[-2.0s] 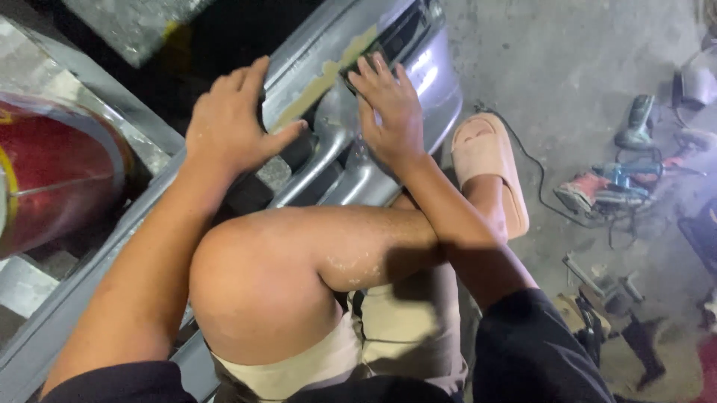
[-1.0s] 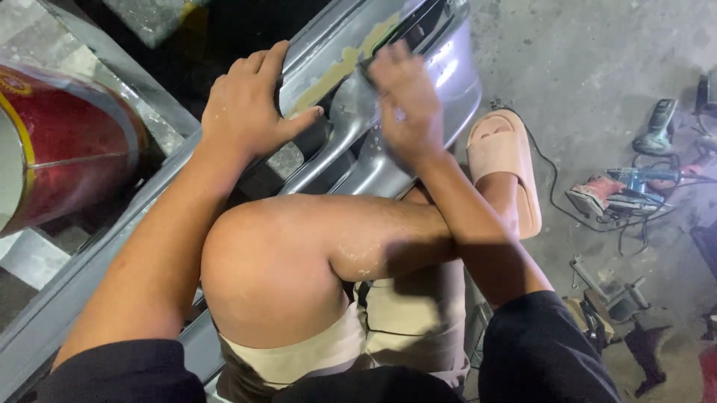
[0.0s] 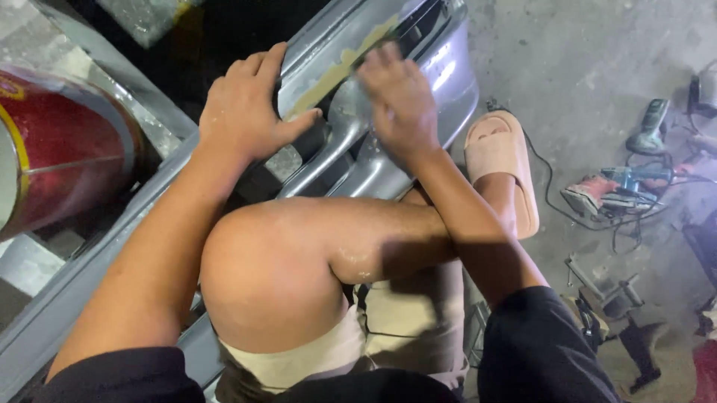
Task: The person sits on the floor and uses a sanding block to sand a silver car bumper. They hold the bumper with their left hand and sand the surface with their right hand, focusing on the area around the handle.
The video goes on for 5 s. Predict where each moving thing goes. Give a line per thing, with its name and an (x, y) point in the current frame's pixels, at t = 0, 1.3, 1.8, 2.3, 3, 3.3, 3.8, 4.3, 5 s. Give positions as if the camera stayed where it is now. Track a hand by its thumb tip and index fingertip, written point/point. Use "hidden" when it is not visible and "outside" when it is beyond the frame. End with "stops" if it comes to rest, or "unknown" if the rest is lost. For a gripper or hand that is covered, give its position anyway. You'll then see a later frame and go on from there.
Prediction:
dark sanding block: (379, 60) (386, 59) (369, 80) (439, 38) (389, 95) (389, 100) (392, 95) (362, 97) (354, 105)
right hand: (383, 92)/(366, 68) (378, 97)/(359, 75) (370, 110)/(349, 92) (444, 60)/(444, 36) (398, 107)/(368, 67) (400, 96)/(379, 68) (386, 80)/(389, 57) (377, 69)/(370, 64) (376, 70)/(370, 68)

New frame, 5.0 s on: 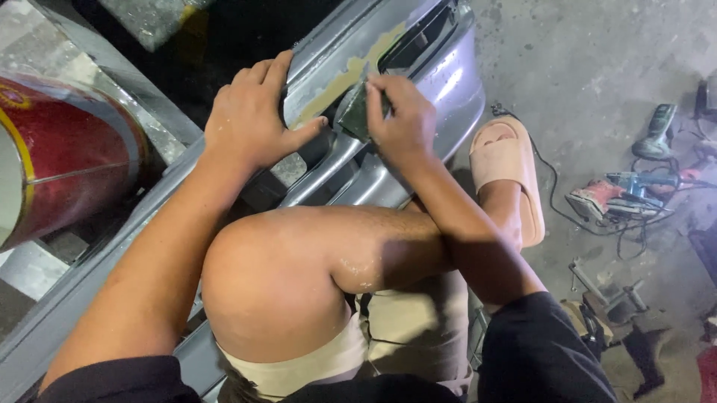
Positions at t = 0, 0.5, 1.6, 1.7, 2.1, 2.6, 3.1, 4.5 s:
dark sanding block: (361, 112) (424, 79) (395, 85) (393, 88) (429, 53) (396, 55) (412, 42) (394, 38)
right hand: (383, 78)/(377, 75) (449, 52)/(453, 41) (404, 102)/(365, 63) (403, 102)/(359, 72) (432, 46)/(436, 16) (407, 60)/(390, 43) (415, 52)/(395, 35) (407, 64)/(376, 49)

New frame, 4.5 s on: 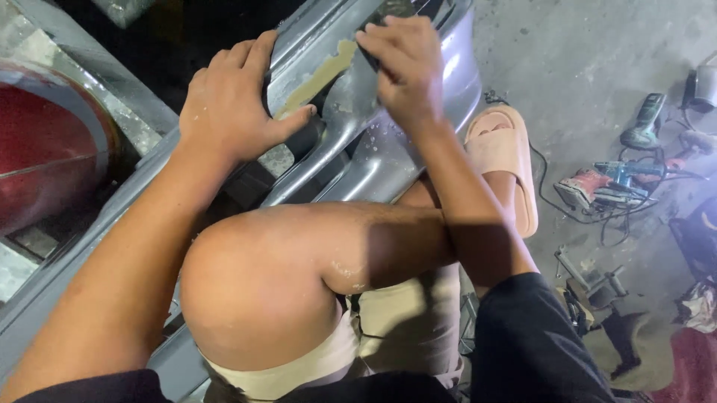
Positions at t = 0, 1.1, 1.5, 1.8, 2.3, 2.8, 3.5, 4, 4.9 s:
dark sanding block: (390, 18) hidden hidden (399, 25) (399, 22) (398, 18) (396, 29) (382, 38) (395, 32)
right hand: (404, 47)/(371, 30) (406, 42)/(381, 30) (407, 38)/(385, 25) (406, 44)/(380, 21) (420, 43)/(401, 26) (411, 42)/(390, 22) (402, 50)/(379, 21) (391, 61)/(363, 52) (404, 40)/(377, 34)

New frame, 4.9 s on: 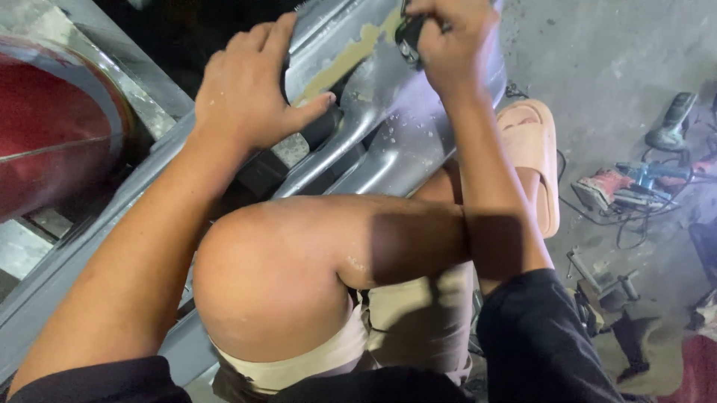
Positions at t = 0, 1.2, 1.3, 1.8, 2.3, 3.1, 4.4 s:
dark sanding block: (421, 16) (412, 17) (399, 23) (409, 18) (435, 2) outside outside
right hand: (430, 24)/(401, 17) (418, 30)/(397, 22) (411, 41)/(389, 51) (416, 40)/(388, 38) (427, 26)/(405, 11) (405, 41)/(379, 33) (410, 35)/(383, 26)

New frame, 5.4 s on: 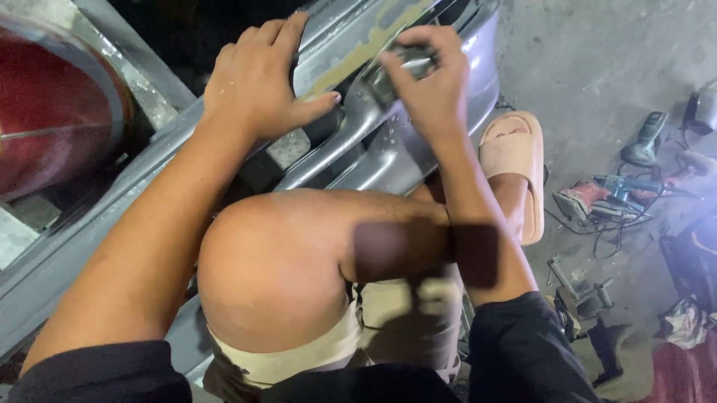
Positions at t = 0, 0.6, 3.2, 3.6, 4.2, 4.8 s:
dark sanding block: (401, 69) (400, 65) (408, 57) (404, 59) (412, 73) (396, 86)
right hand: (376, 62)/(391, 49) (382, 56)/(397, 40) (382, 51)/(392, 39) (380, 49)/(392, 36) (390, 76)/(417, 79) (365, 76)/(409, 104)

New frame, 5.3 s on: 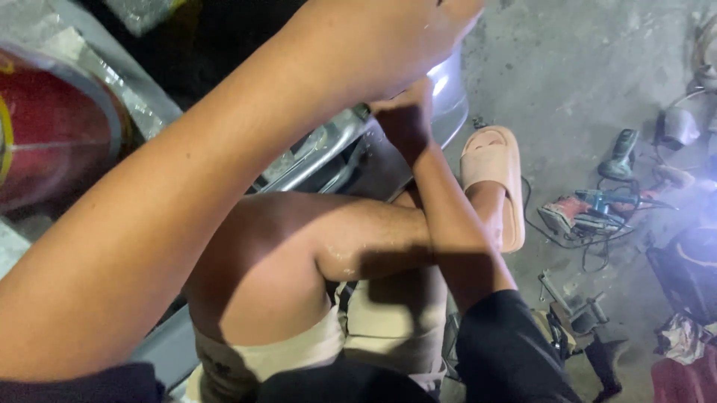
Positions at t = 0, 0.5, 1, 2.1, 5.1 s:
dark sanding block: (367, 98) (359, 94) (369, 83) (363, 91) (365, 86)
left hand: (436, 35)/(419, 40) (336, 28)/(317, 31) (314, 57)/(297, 31) (314, 58)/(297, 37) (299, 82)/(271, 62)
right hand: (355, 97)/(379, 114) (357, 81)/(357, 66) (354, 75)/(370, 47) (345, 86)/(357, 56) (366, 59)/(371, 60)

